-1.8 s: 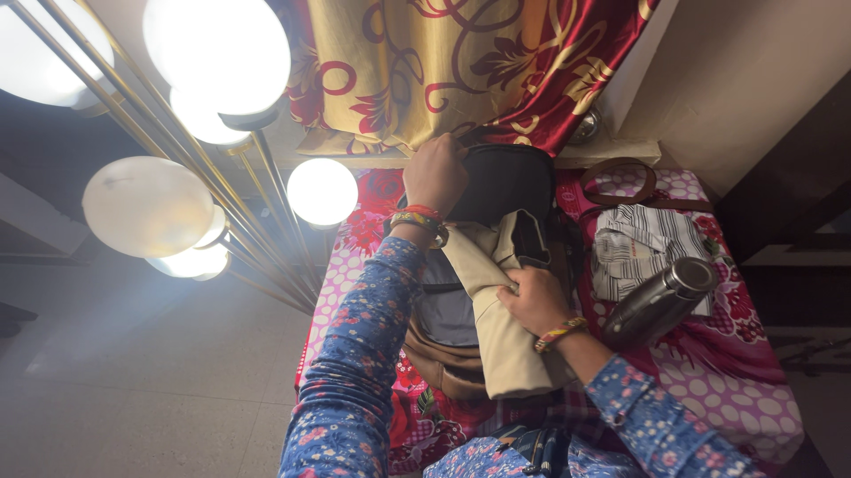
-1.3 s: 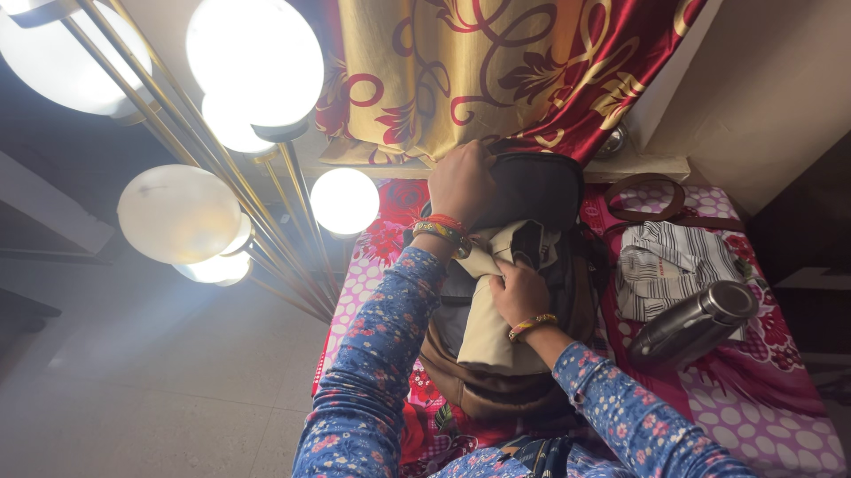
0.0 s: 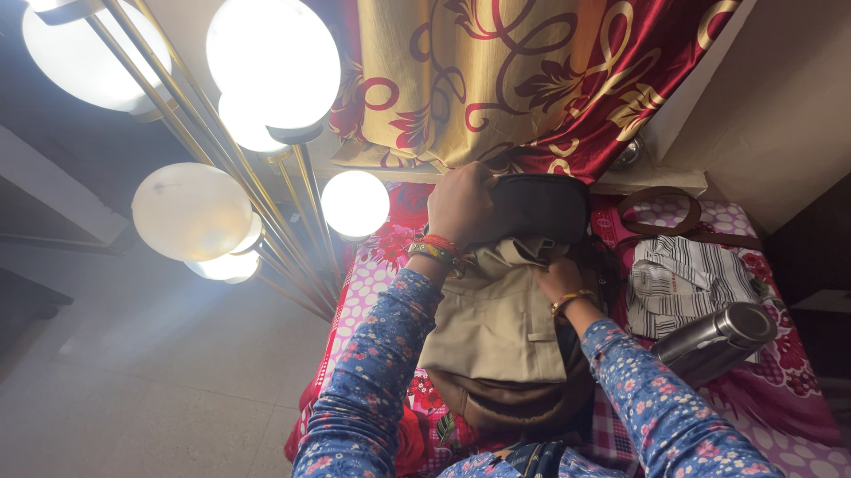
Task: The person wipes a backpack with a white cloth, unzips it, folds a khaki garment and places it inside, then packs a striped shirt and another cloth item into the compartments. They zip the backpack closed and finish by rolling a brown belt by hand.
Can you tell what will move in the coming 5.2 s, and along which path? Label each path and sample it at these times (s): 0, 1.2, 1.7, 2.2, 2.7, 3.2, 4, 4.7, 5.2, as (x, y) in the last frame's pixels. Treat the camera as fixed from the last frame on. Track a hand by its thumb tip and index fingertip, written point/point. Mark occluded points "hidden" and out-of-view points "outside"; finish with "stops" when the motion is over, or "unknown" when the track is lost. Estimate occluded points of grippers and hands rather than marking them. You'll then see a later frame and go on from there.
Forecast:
khaki garment: (499, 312) (498, 315) (502, 320) (505, 317) (497, 319) (505, 315) (520, 311) (509, 310) (498, 321)
left hand: (492, 179)/(488, 180) (496, 187)/(485, 190) (503, 191)/(495, 192) (507, 196)/(501, 194) (502, 211)/(497, 211) (495, 248)/(496, 248) (499, 237)/(497, 236) (501, 222)/(497, 224) (502, 225)/(499, 223)
right hand: (516, 253)/(528, 251) (515, 265)/(513, 235) (510, 240)/(516, 239) (500, 257)/(519, 241) (454, 260)/(462, 235) (425, 296)/(434, 261) (449, 359)/(444, 317) (513, 361)/(487, 313) (447, 261)/(458, 238)

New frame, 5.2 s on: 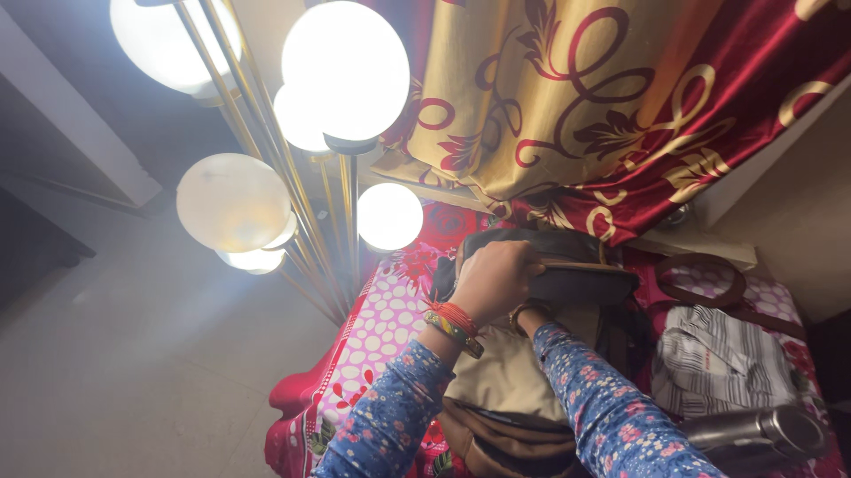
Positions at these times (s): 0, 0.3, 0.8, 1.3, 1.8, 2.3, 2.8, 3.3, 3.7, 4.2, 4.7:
brown and black backpack: (535, 352) (525, 348) (526, 340) (534, 356) (531, 356) (530, 350) (529, 356) (527, 352) (521, 342) stops
khaki garment: (512, 365) (507, 370) (514, 361) (525, 338) (526, 344) (538, 354) (522, 352) (520, 356) (528, 389) hidden hidden
left hand: (537, 270)/(534, 267) (537, 271)/(534, 271) (537, 269)/(534, 267) (536, 263)/(533, 262) (531, 269)/(527, 268) (534, 281)/(527, 279) (527, 290)/(521, 288) (518, 302)/(507, 301) (506, 360)/(501, 357) (506, 395)/(505, 396) (501, 407)/(502, 401)
right hand: (469, 291)/(483, 269) (464, 286)/(481, 258) (465, 288)/(488, 250) (507, 389)/(509, 335) (556, 393)/(531, 346) (449, 394)/(458, 352) (497, 397)/(525, 349) (520, 402)/(549, 367) (581, 398)/(601, 378) (567, 424)/(561, 401) (556, 429)/(552, 405)

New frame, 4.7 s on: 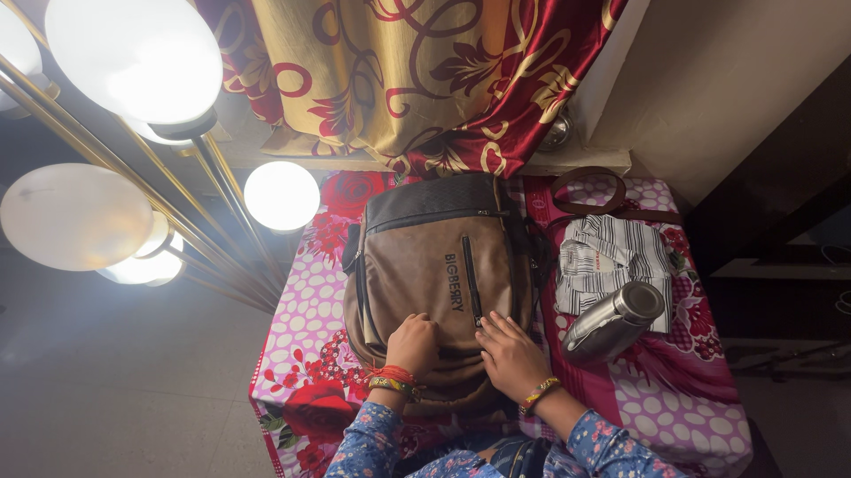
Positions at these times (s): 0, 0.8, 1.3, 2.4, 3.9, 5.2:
striped shirt: (612, 262) (612, 262) (612, 262) (621, 264) (600, 175) (430, 230)
left hand: (434, 347)/(433, 341) (550, 286)/(542, 283) (666, 238)/(666, 226) (587, 289)/(610, 262) (535, 178)/(568, 180) (380, 240)/(385, 221)
right hand: (484, 352)/(478, 332) (561, 311)/(552, 271) (676, 248)/(666, 227) (644, 263)/(643, 266) (652, 178)/(641, 153) (490, 197)/(474, 184)

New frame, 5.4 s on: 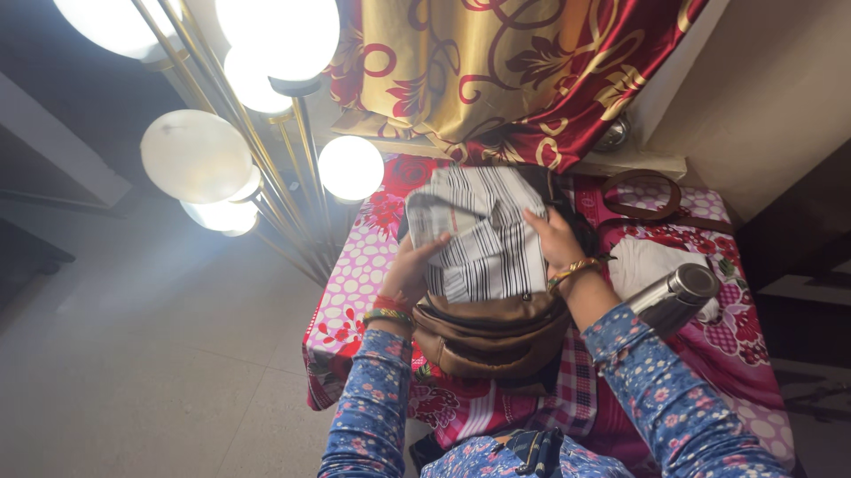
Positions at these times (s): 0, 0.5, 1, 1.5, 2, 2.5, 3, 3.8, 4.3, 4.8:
brown and black backpack: (489, 299) (489, 299) (489, 299) (489, 299) (489, 299) (489, 299) (489, 299) (482, 270) (476, 274) (489, 278)
striped shirt: (479, 232) (479, 276) (478, 270) (490, 251) (496, 255) (510, 262) (527, 257) (534, 264) (552, 261) (540, 294)
left hand: (447, 234)/(447, 222) (463, 278)/(462, 268) (480, 280)/(444, 259) (514, 301)/(491, 253) (530, 318)/(512, 271) (510, 291)/(520, 285) (482, 320)/(491, 293) (479, 291)/(479, 290) (471, 219)/(470, 217) (474, 172)/(473, 171)
right hand: (522, 204)/(514, 197) (510, 265)/(539, 228) (479, 263)/(487, 256) (478, 256)/(480, 266) (490, 255)/(496, 266) (508, 255)/(520, 260) (536, 258)/(544, 254) (549, 272)/(554, 264) (568, 272)/(569, 264) (558, 306)/(566, 301)

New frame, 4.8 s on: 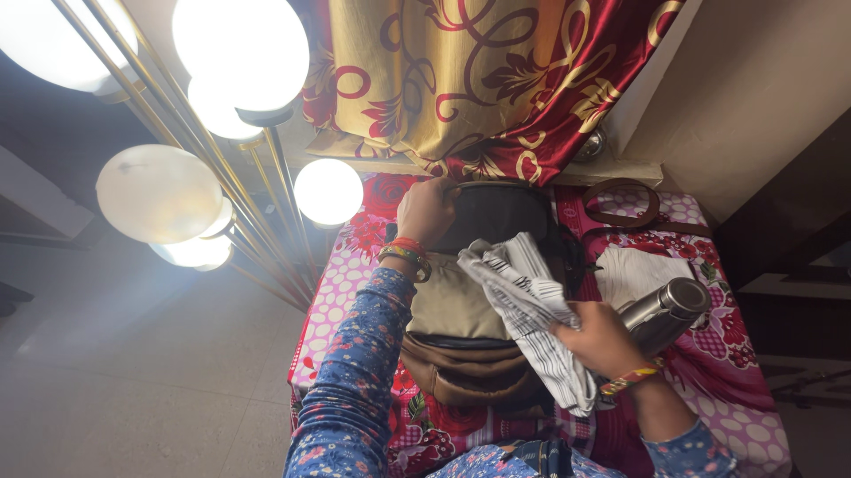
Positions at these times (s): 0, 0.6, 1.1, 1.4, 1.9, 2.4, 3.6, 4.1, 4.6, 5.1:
brown and black backpack: (479, 299) (479, 291) (474, 297) (474, 298) (476, 298) (479, 297) (475, 288) (474, 285) (474, 277) (474, 277)
striped shirt: (532, 312) (487, 297) (472, 278) (469, 280) (474, 290) (461, 299) (473, 320) (500, 330) hidden hidden
left hand: (456, 190)/(455, 189) (469, 169)/(468, 168) (480, 179)/(477, 180) (480, 188)/(477, 189) (476, 193)/(476, 191) (477, 205)/(477, 205) (476, 283)/(478, 281) (479, 315)/(481, 314) (471, 346)/(480, 334) (465, 353)/(476, 333)
right hand: (552, 324)/(558, 317) (488, 291)/(507, 297) (465, 253)/(480, 256) (445, 258)/(474, 257) (501, 252)/(495, 241) (480, 262)/(488, 243) (505, 307)/(516, 298) (552, 300)/(549, 286) (510, 327)/(509, 307) (502, 340)/(505, 312)

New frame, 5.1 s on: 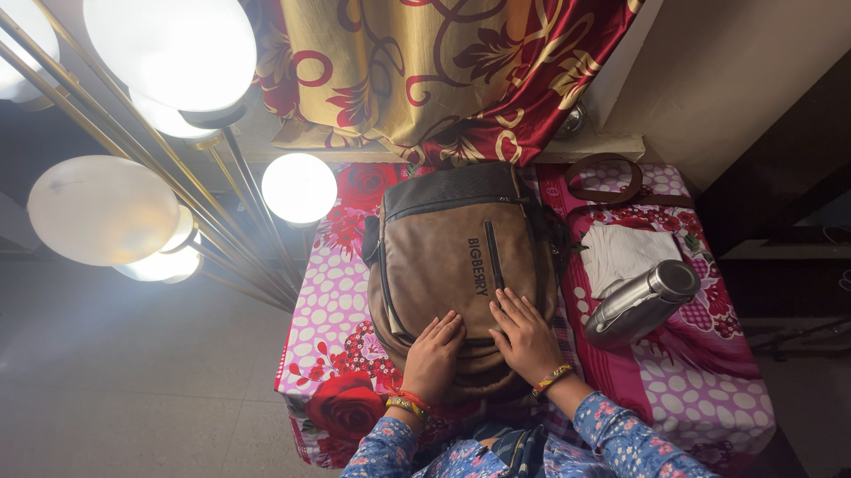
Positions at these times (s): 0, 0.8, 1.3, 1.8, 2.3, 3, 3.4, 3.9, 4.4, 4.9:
white cloth: (630, 256) (630, 256) (630, 256) (630, 256) (628, 263) (649, 228) (650, 197) (609, 155) (514, 174) (487, 205)
left hand: (454, 346)/(464, 325) (561, 291)/(565, 279) (687, 218)/(682, 211) (622, 234)/(607, 247) (607, 241)/(598, 256) (603, 199)/(609, 210) (644, 216)/(611, 179) (576, 151)/(626, 157) (459, 159)/(504, 131) (498, 228)/(488, 179)
right hand: (491, 329)/(492, 301) (571, 297)/(563, 270) (718, 222)/(713, 203) (629, 293)/(630, 261) (620, 290)/(608, 263) (674, 210)/(676, 194) (685, 177)/(676, 158) (664, 133)/(643, 110) (555, 216)/(536, 175) (537, 197)/(508, 190)

